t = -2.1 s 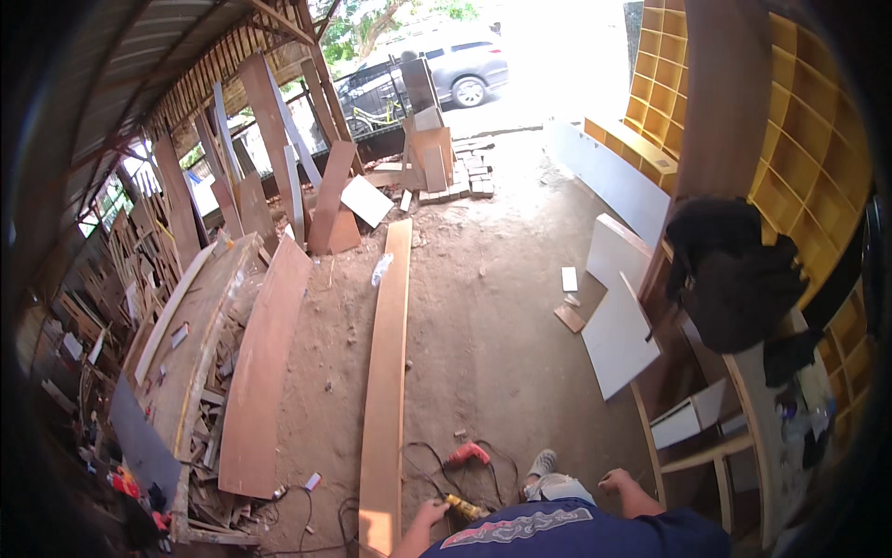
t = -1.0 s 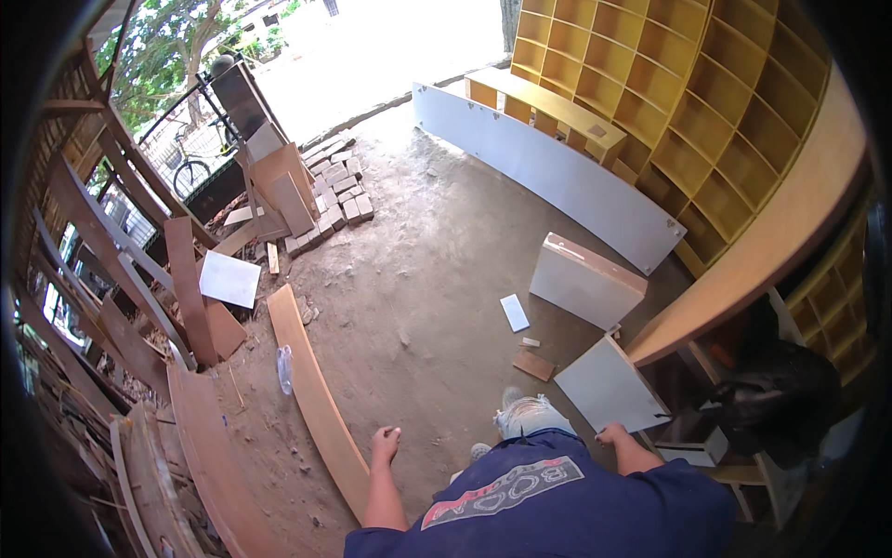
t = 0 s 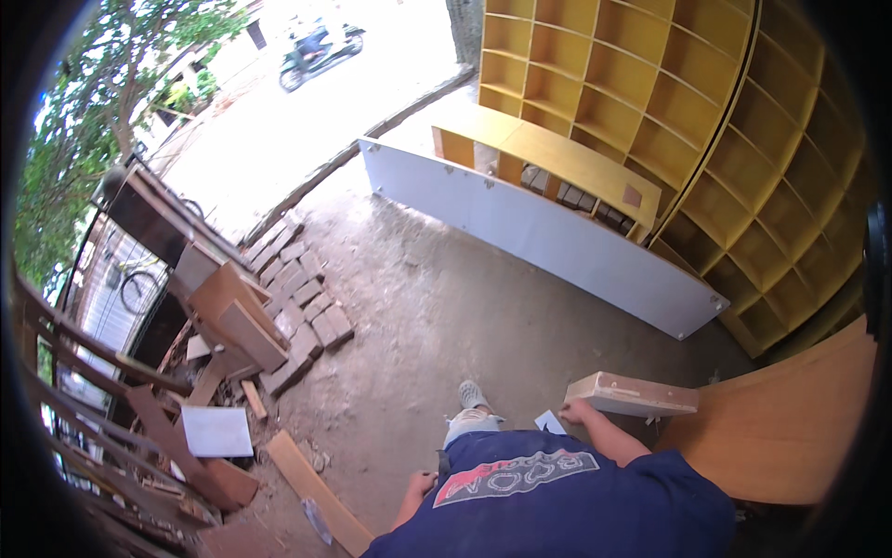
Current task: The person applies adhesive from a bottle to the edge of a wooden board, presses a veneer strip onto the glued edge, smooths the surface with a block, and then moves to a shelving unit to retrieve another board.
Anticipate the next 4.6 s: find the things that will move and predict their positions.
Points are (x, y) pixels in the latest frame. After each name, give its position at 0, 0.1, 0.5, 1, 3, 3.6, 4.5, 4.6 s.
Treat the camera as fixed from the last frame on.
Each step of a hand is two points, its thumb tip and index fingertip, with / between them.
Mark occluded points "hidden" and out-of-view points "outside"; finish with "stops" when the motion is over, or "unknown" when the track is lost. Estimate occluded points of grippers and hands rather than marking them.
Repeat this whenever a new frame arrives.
long white-faced wooden door panel with hinges: (537, 234) (537, 234) (537, 234) (537, 234) (470, 244) (492, 229) (503, 215) (498, 212)
left hand: (439, 474)/(432, 477) (428, 438)/(420, 441) (405, 310)/(401, 311) (404, 319)/(394, 327) (450, 210)/(458, 219) (450, 189)/(458, 204) (409, 158)/(422, 176) (405, 156)/(419, 174)
right hand: (557, 418)/(559, 413) (573, 422)/(576, 419) (561, 338)/(562, 339) (533, 231)/(537, 228) (529, 150)/(525, 153) (536, 145)/(534, 143) (552, 140)/(578, 147) (550, 136)/(575, 144)

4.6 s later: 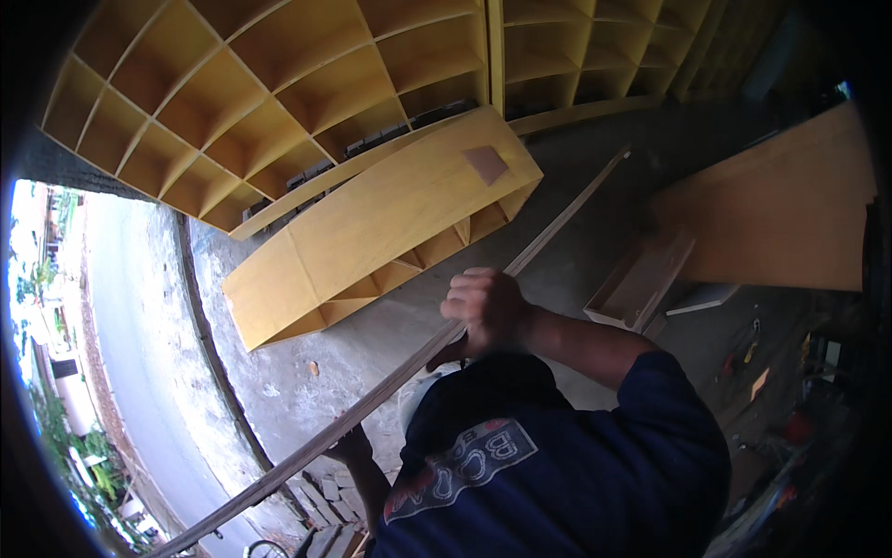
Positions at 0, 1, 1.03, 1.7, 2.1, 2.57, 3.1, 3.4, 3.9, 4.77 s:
long white-faced wooden door panel with hinges: (421, 359) (563, 367) (565, 368) (597, 415) (619, 442) (666, 499) (684, 501) (691, 496) (712, 506) (707, 538)
left hand: (309, 442)/(325, 417) (413, 498)/(421, 463) (419, 500)/(426, 464) (524, 529)/(521, 493) (593, 537)/(584, 508) (680, 494)/(662, 494) (714, 474)/(694, 488) (726, 467)/(700, 469) (747, 471)/(728, 475) (733, 508)/(719, 513)
right hand: (438, 359)/(471, 316) outside/(628, 529) outside/(632, 528) (672, 555)/(670, 530) outside/(681, 540) (710, 555)/(703, 551) outside outside outside outside

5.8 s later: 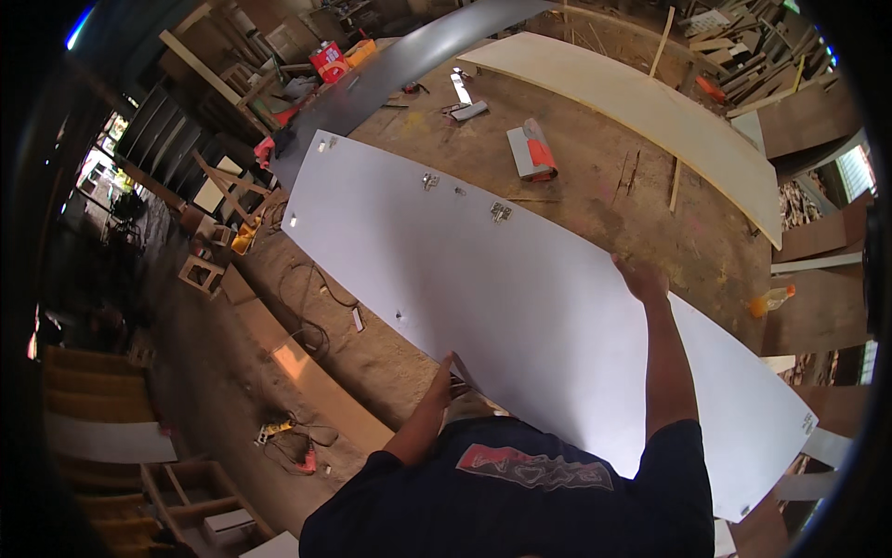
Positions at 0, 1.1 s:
long white-faced wooden door panel with hinges: (523, 318) (572, 340)
right hand: (613, 256)/(634, 272) (638, 478)/(616, 475)

